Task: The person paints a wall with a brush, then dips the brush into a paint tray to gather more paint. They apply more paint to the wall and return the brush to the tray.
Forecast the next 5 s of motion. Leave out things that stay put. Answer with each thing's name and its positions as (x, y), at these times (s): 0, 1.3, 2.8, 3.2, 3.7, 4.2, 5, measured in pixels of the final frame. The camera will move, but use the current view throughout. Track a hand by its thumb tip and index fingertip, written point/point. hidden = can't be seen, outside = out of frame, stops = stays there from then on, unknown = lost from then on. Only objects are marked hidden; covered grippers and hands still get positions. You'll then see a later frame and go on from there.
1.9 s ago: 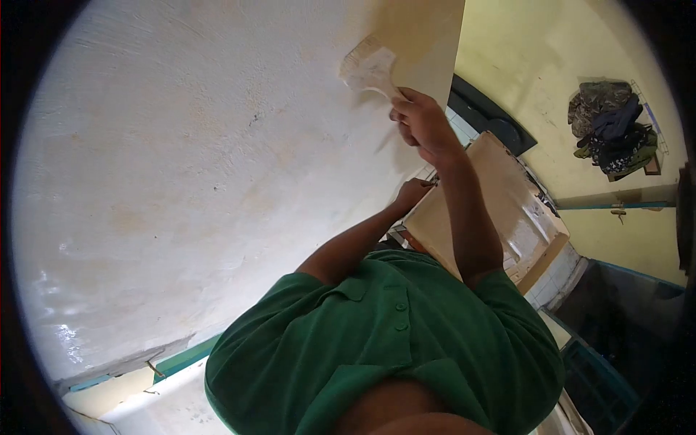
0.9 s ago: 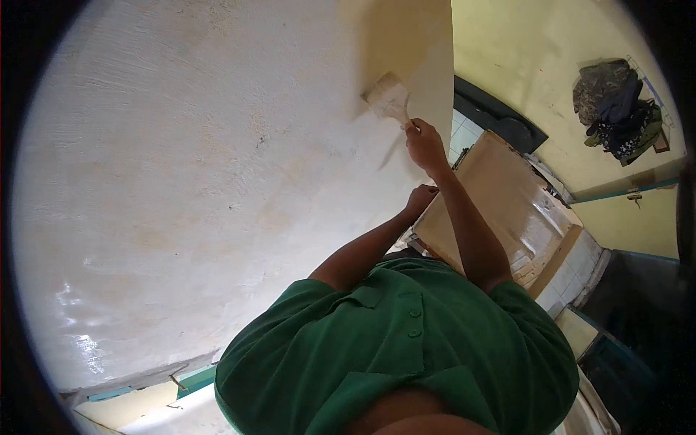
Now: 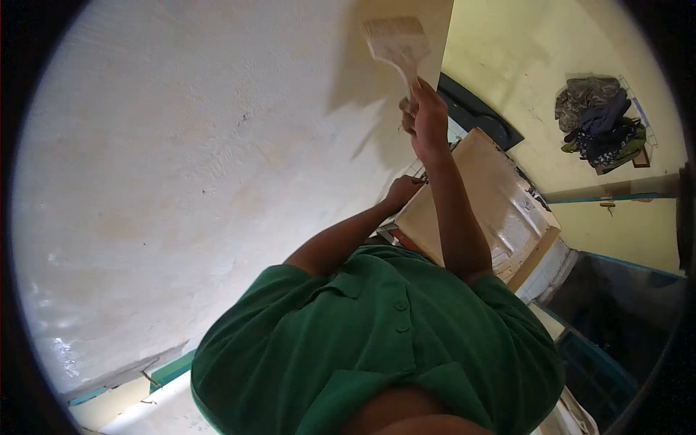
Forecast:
wide paintbrush with red-tipped handle: (403, 57) (507, 226) (504, 218) (498, 222) (493, 207) (500, 197) (499, 206)
left hand: (425, 185)/(423, 184) (430, 176)/(435, 177) (431, 178)/(434, 174) (428, 177)/(433, 174) (427, 175)/(432, 175) (427, 178)/(430, 175) (421, 164)/(424, 169)
right hand: (413, 84)/(402, 81) (512, 261)/(517, 248) (526, 224)/(518, 226) (522, 216)/(512, 223) (513, 202)/(505, 210) (516, 192)/(511, 201) (524, 206)/(515, 209)

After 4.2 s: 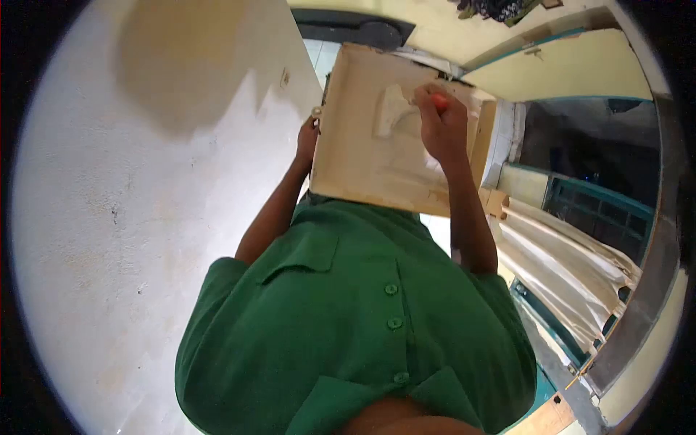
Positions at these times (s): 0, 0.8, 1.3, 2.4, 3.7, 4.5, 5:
wide paintbrush with red-tipped handle: (403, 107) (409, 116) (404, 104) (399, 104) (397, 88) stops
left hand: (324, 122)/(327, 117) (301, 119)/(310, 120) (321, 130)/(320, 126) (325, 113)/(335, 112) (335, 126)/(335, 121) stops
right hand: (419, 92)/(420, 104) (438, 102)/(430, 110) (432, 87)/(424, 95) (420, 81)/(415, 93) (410, 71)/(410, 81) (407, 70)/(410, 83) (412, 68)/(412, 79)

